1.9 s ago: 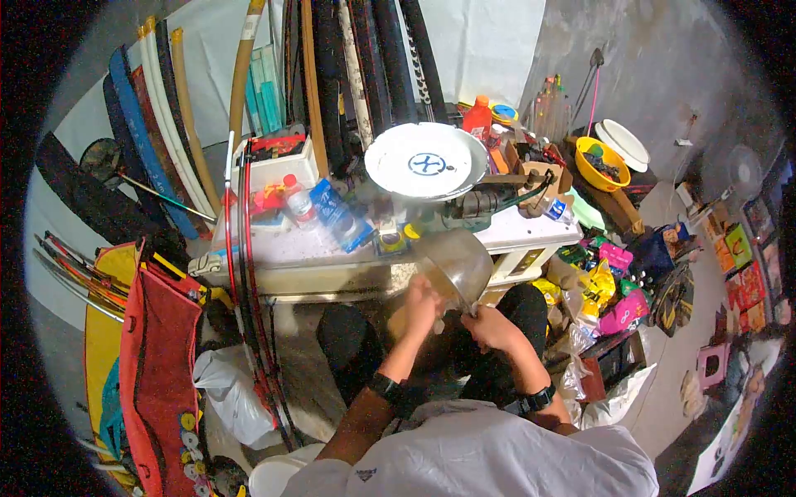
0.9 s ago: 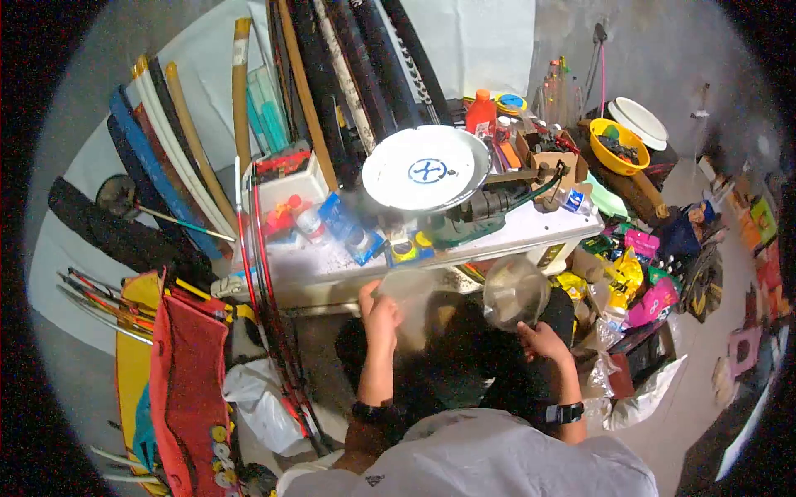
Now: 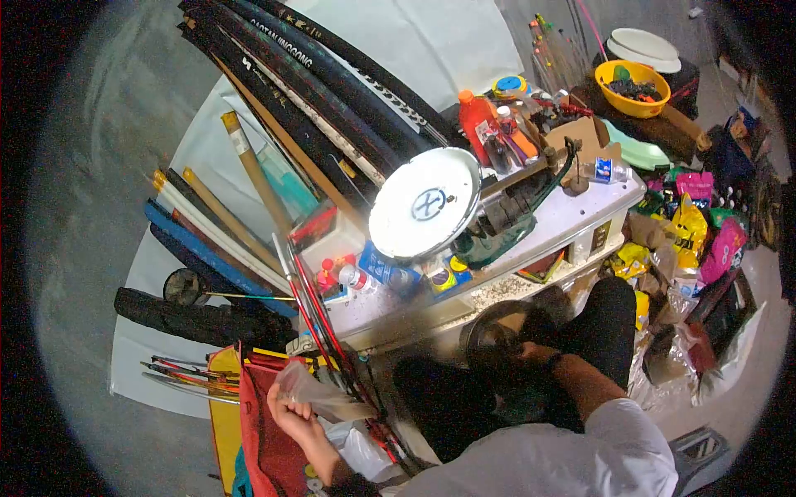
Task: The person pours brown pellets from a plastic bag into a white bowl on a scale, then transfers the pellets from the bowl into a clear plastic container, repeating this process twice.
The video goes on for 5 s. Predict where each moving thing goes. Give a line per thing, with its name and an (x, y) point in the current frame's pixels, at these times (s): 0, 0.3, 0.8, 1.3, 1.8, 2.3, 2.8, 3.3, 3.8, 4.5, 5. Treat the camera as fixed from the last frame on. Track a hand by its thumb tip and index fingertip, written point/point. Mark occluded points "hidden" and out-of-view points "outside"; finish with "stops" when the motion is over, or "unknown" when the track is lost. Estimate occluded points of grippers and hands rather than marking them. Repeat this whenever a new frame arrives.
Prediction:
clear plastic bag: (317, 390) (336, 385) (452, 353) (471, 357) (482, 203) (446, 195) (430, 192) (426, 182) (424, 169) (428, 167) (407, 152)
left hand: (277, 395)/(275, 385) (302, 399)/(303, 395) (398, 384)/(402, 387) (411, 377)/(422, 368) (381, 382)/(385, 370) (365, 405)/(368, 397) (370, 411)/(371, 403) (374, 413)/(374, 406) (381, 409)/(383, 405) stops
right hand: (510, 358)/(508, 355) (522, 345)/(518, 341) (505, 339)/(475, 352) (512, 350)/(489, 359) (530, 228)/(509, 223) (478, 156)/(480, 136) (432, 135)/(438, 134) (421, 137)/(419, 139) (404, 118)/(408, 111) (406, 112)/(403, 108) (363, 102)/(364, 101)

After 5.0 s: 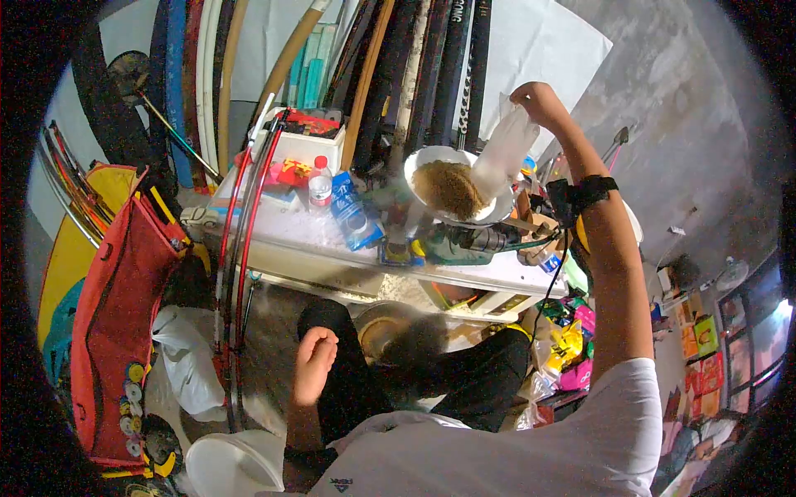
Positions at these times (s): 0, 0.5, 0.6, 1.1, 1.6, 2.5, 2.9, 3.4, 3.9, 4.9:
clear plastic bag: (502, 152) (496, 149) (500, 146) (497, 135) (466, 213) (440, 332) (461, 323) (449, 327) (457, 312) (426, 302)
left hand: (331, 341)/(334, 342) (329, 345)/(333, 345) (330, 345)/(334, 345) (342, 346)/(345, 346) (361, 337)/(360, 323) (386, 341)/(382, 325) (421, 338)/(416, 327) (393, 326)/(393, 325) (398, 318)/(398, 319) (387, 319)/(387, 320)
right hand: (518, 100)/(514, 99) (520, 101)/(514, 98) (523, 101)/(515, 97) (538, 113)/(527, 105) (514, 247)/(513, 235) (417, 352)/(406, 355) (420, 353)/(413, 354) (420, 350)/(420, 344) (421, 335)/(416, 332) (390, 361)/(389, 362)

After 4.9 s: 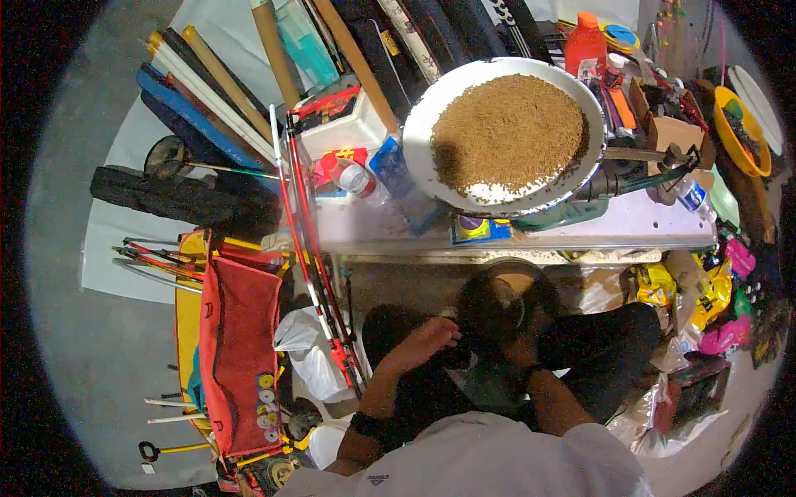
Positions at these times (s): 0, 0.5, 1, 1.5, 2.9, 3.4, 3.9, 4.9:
round scoop with handle: (501, 303) (501, 301) (495, 320) (549, 361) (492, 344) (500, 342) stops
white enamel bowl with blue emblem: (504, 137) (504, 137) (504, 137) (496, 137) (389, 307) (408, 291) (421, 302) (427, 299)
left hand: (449, 333)/(454, 329) (446, 333)/(453, 330) (409, 226)/(436, 216) (425, 169)/(449, 152) (371, 362)/(361, 339) (379, 343)/(370, 326) (395, 356)/(374, 329) (392, 349)/(374, 322)
right hand: (498, 339)/(500, 337) (494, 342)/(495, 343) (518, 354)/(520, 364) (571, 413)/(541, 423) (504, 376)/(508, 389) (507, 375)/(510, 389) stops

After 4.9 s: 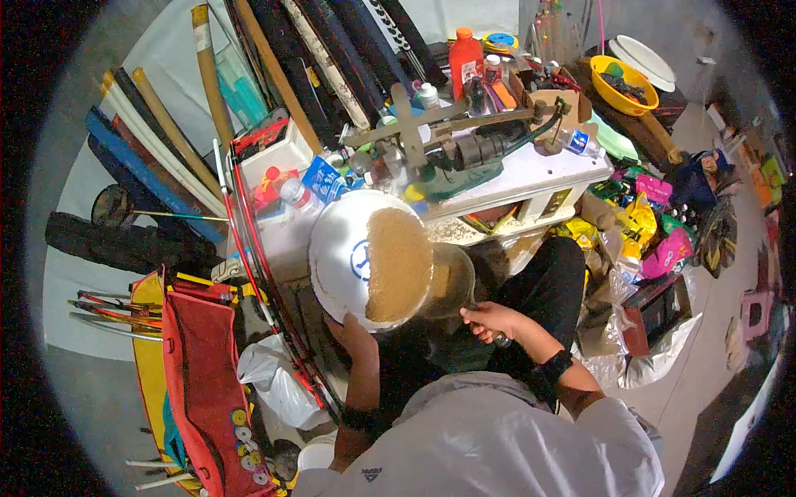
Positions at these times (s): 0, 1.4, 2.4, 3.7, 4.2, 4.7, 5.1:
round scoop with handle: (445, 280) (448, 275) (448, 276) (447, 279) (460, 295) (474, 287) (470, 277)
white enamel bowl with blue emblem: (371, 261) (372, 250) (381, 252) (393, 244) (428, 260) (398, 220) (378, 134)
left hand: (351, 315)/(329, 299) (344, 302)/(325, 289) (356, 292)/(336, 274) (355, 293)/(346, 282) (372, 288)/(365, 282) (349, 285)/(344, 262) (347, 196)/(338, 183)
right hand: (461, 311)/(469, 324) (468, 303)/(476, 316) (465, 303)/(472, 317) (465, 304)/(472, 318) (471, 307)/(480, 321) (486, 304)/(491, 318) (496, 308)/(498, 323)

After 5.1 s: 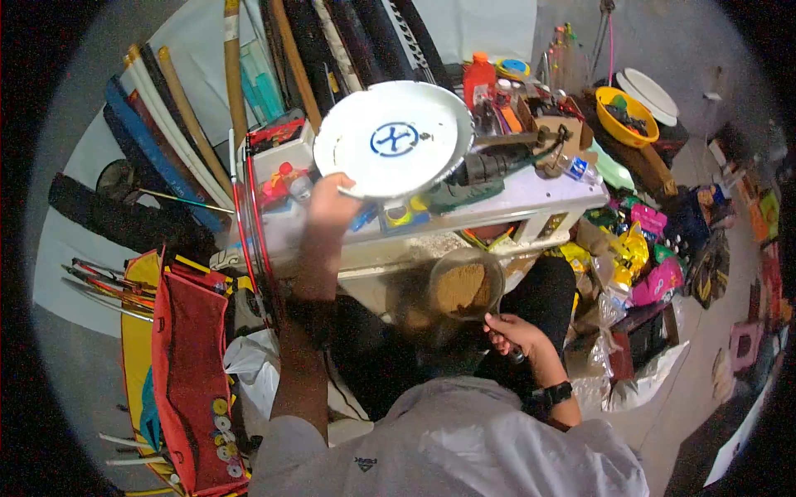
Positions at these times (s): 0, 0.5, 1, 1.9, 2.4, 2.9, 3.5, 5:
round scoop with handle: (465, 285) (482, 285) (478, 288) (469, 261) (479, 266) (468, 260) (464, 271) (454, 257)
white enamel bowl with blue emblem: (394, 140) (415, 137) stops
left hand: (359, 195)/(353, 181) (382, 164)/(386, 150) (351, 176)/(380, 181) (458, 303)/(458, 299) (465, 314)/(461, 310) (428, 298)/(423, 287) (429, 281)/(437, 291) (427, 278)/(440, 279)
right hand: (487, 316)/(488, 331) (501, 315)/(501, 332) (499, 315)/(497, 330) (489, 280)/(491, 301) (492, 290)/(500, 308) (482, 283)/(487, 300) (483, 303)/(484, 319) (470, 301)/(486, 306)

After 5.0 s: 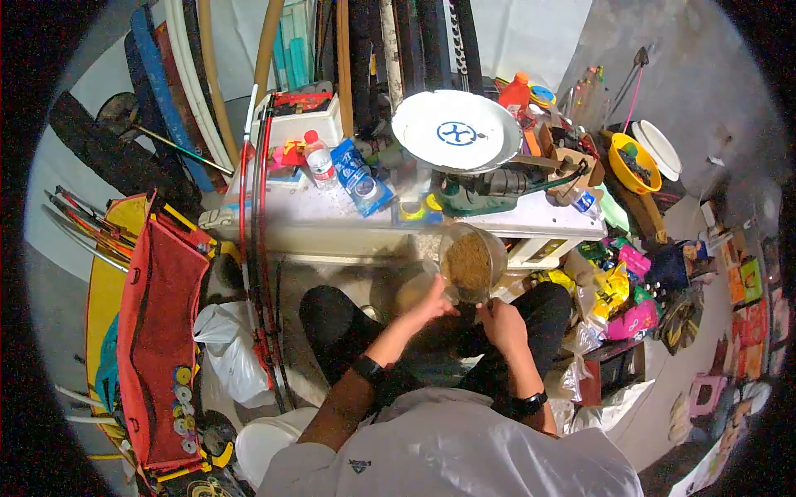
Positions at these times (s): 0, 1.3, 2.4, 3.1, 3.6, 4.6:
clear plastic bag: (420, 288) (420, 290) (423, 288) (421, 288) (424, 280) (430, 274)

